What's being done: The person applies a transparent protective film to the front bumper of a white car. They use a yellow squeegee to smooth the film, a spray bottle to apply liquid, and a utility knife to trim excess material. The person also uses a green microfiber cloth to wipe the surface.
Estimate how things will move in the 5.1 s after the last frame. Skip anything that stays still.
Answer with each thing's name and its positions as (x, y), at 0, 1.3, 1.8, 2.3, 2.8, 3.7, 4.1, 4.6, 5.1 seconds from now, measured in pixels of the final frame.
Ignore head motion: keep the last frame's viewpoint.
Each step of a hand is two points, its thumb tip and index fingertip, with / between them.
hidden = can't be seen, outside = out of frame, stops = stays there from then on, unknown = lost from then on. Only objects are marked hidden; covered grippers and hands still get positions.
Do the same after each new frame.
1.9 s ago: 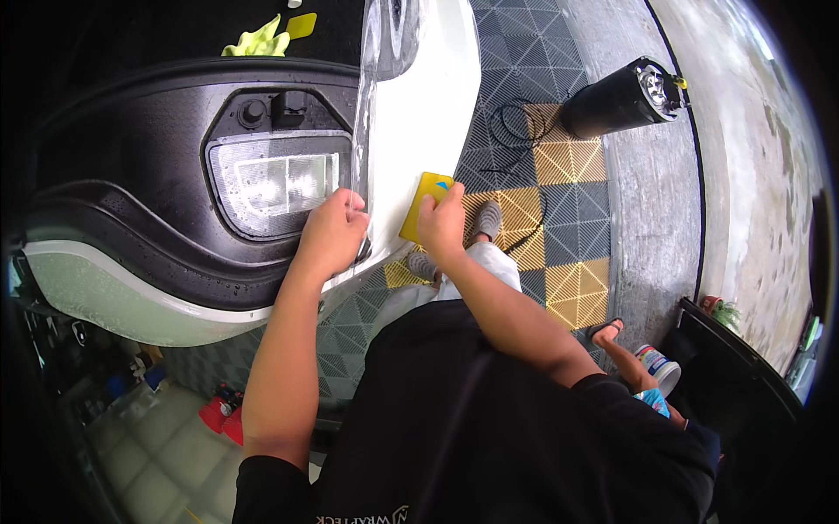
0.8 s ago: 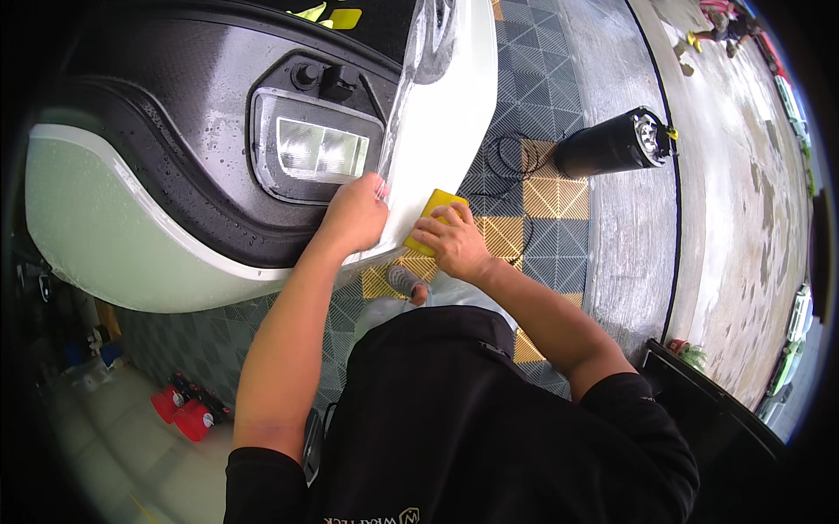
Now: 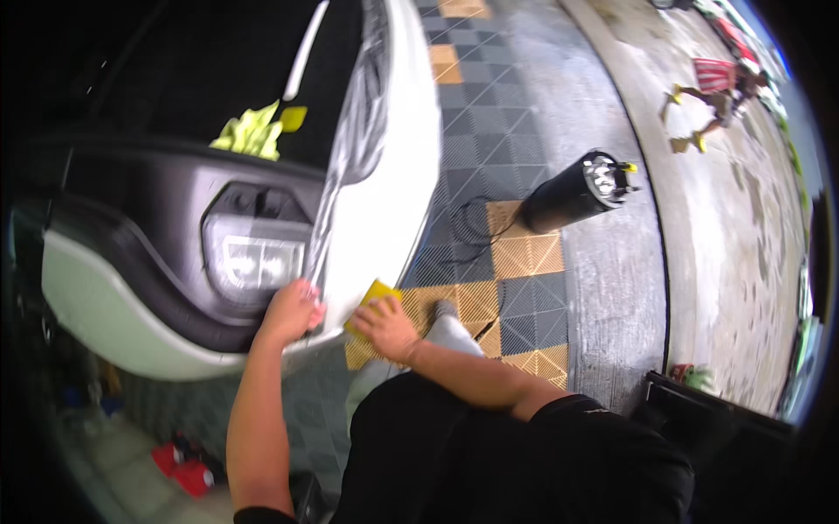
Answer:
yellow squeegee with blue logo: (372, 305) (339, 363) (334, 371) (321, 390) (372, 353) (387, 332) (416, 259) (412, 237) (409, 247)
transparent protective film: (334, 203) (319, 232) (312, 239) (310, 238) (318, 226) (326, 221) (321, 216) (328, 221) (326, 222)
left hand: (312, 301)/(316, 297) (314, 325)/(319, 318) (293, 325)/(301, 321) (292, 325)/(299, 320) (309, 311)/(307, 300) (338, 289)/(334, 279) (334, 274)/(331, 265) (350, 274)/(350, 272) (343, 270)/(348, 270)
right hand: (368, 334)/(353, 320) (352, 348)/(362, 341) (343, 357)/(352, 347) (320, 368)/(327, 360) (373, 343)/(380, 334) (363, 348)/(355, 336) (410, 249)/(423, 234) (407, 222)/(417, 215) (406, 231)/(418, 226)

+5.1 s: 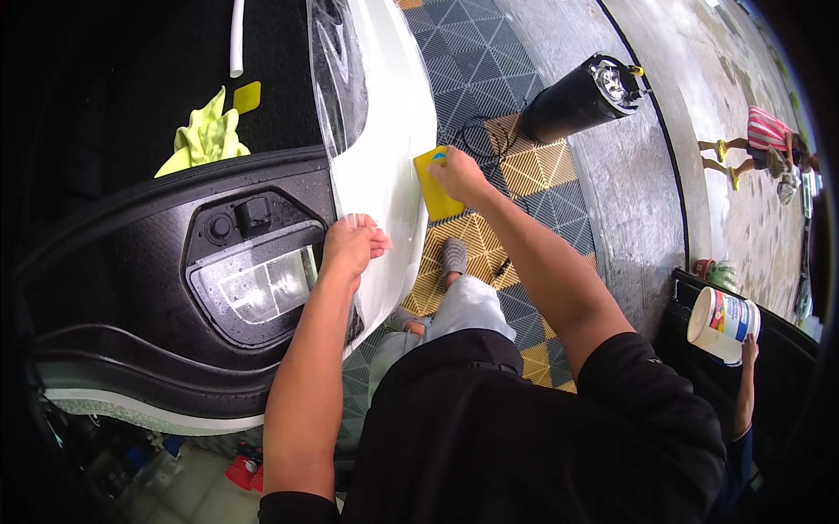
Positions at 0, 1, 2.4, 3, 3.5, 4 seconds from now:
yellow squeegee with blue logo: (438, 185) (415, 192) (404, 264) (419, 242) (414, 208) (422, 211)
transparent protective film: (337, 177) (334, 171) (337, 181) (326, 178) (336, 168) (335, 158)
left hand: (370, 229)/(375, 228) (360, 221)/(359, 215) (353, 264)/(360, 263) (345, 271)/(334, 257) (351, 266)/(344, 253) (345, 195)/(332, 182)
right hand: (433, 167)/(443, 159) (416, 174)/(426, 167) (405, 256)/(415, 254) (422, 229)/(428, 221) (414, 198)/(420, 191) (420, 235)/(401, 225)

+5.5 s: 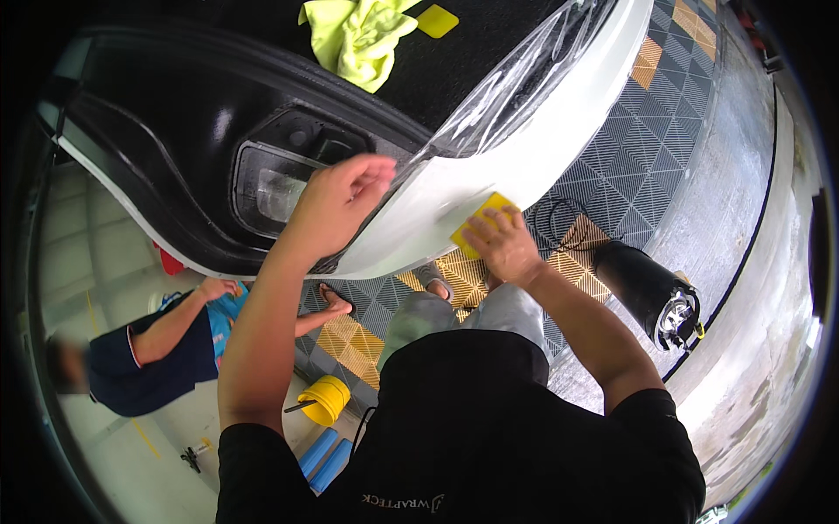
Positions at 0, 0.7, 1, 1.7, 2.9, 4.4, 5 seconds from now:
yellow squeegee with blue logo: (482, 223) (394, 272) (376, 276) (351, 282) (338, 279) (394, 271) (388, 270)
transparent protective film: (439, 147) (418, 166) (408, 172) (406, 183) (404, 186) (418, 162) (412, 160)
left hand: (382, 185)/(389, 163) (350, 244)/(350, 241) (338, 246)/(336, 247) (335, 244)/(339, 240) (341, 240)/(347, 225) (359, 240)/(365, 231) (345, 243)/(352, 239)
right hand: (483, 244)/(467, 229) (396, 291)/(379, 275) (370, 294)/(357, 275) (346, 292)/(340, 275) (348, 274)/(353, 265) (399, 268)/(413, 272) (392, 266)/(402, 270)

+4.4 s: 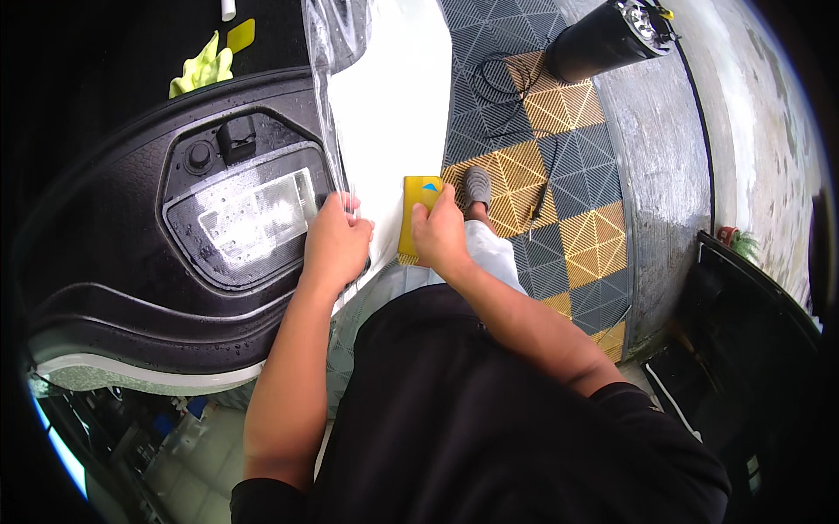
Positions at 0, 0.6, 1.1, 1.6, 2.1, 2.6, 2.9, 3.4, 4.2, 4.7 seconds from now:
yellow squeegee with blue logo: (419, 214) (413, 218) (441, 202) (417, 204) (418, 233) (425, 216) (419, 245) (428, 232) (417, 192) (426, 193)
left hand: (358, 216)/(356, 205) (350, 230)/(353, 223) (336, 226)/(340, 218) (353, 223)/(352, 215) (360, 229)/(357, 212) (366, 235)/(358, 220) (381, 230)/(381, 227) (363, 229)/(369, 225) (360, 231)/(367, 223) (361, 215)/(366, 208)
right hand: (420, 205)/(435, 197) (412, 210)/(425, 206) (439, 187)/(444, 176) (420, 189)/(430, 183) (421, 222)/(434, 202) (425, 200)/(439, 184) (418, 227)/(430, 214) (426, 216)/(438, 201) (438, 195)/(424, 181) (428, 223)/(406, 218)

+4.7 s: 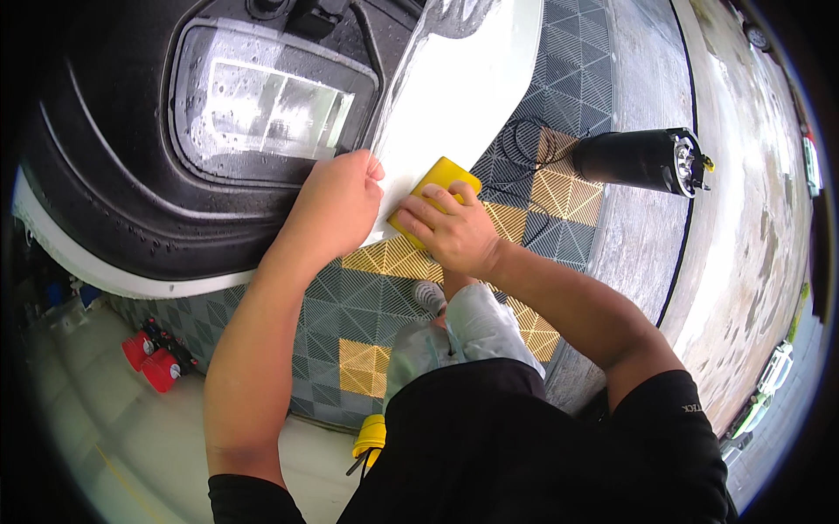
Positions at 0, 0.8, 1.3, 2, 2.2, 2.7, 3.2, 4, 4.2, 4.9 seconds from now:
yellow squeegee with blue logo: (435, 199) (430, 187) (437, 185) (413, 219) (396, 210) (408, 222) (397, 235) (384, 240) (381, 250) (392, 240)
transparent protective film: (409, 59) (410, 62) (411, 65) (394, 82) (393, 83) (396, 75) (393, 85) (384, 101) (376, 111) (385, 103)
left hand: (364, 182)/(370, 179) (369, 176)/(370, 173) (371, 169)/(376, 164) (351, 189)/(357, 188) (351, 193)/(356, 187) (362, 200)/(363, 201) (349, 201)/(353, 196) (311, 187)/(307, 195) (316, 193)/(312, 205) (313, 191)/(310, 196)
right hand: (419, 229)/(401, 212) (425, 217)/(405, 201) (436, 212)/(414, 202) (404, 243)/(383, 222) (397, 232)/(378, 209) (400, 246)/(378, 225) (393, 254)/(368, 234) (400, 241)/(378, 217) (377, 263)/(351, 242) (383, 256)/(364, 236)

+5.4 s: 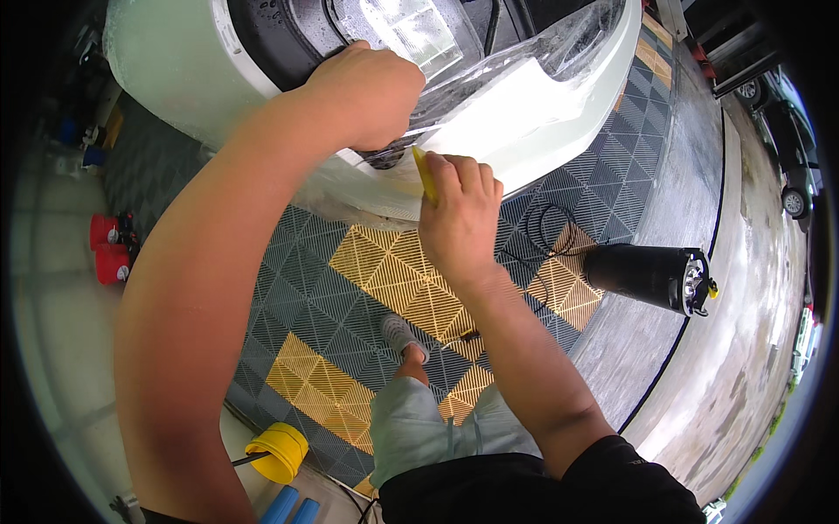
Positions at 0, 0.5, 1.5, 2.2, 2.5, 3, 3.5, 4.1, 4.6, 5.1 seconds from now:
yellow squeegee with blue logo: (426, 176) (481, 163) (415, 211) (451, 180) (582, 120) (588, 127) (598, 128) (570, 122) (595, 117) (542, 129)
transparent protective film: (498, 72) (502, 68) (510, 62) (512, 59) (516, 58) (512, 61) (524, 65) (519, 68) (517, 61) (521, 69)
left hand: (393, 101)/(384, 110) (398, 110)/(395, 109) (462, 89)/(464, 93) (489, 66)/(486, 68) (499, 64)/(495, 57) (532, 43)/(527, 41) (549, 56)/(539, 54) (544, 60)/(542, 61) (539, 55)/(536, 55) (543, 58)/(542, 58)
right hand: (423, 196)/(421, 163) (482, 183)/(477, 156) (415, 240)/(412, 204) (459, 200)/(463, 159) (569, 131)/(576, 118) (589, 126)/(593, 135) (600, 122)/(600, 133) (573, 124)/(583, 132) (594, 113)/(598, 125) (544, 130)/(555, 141)

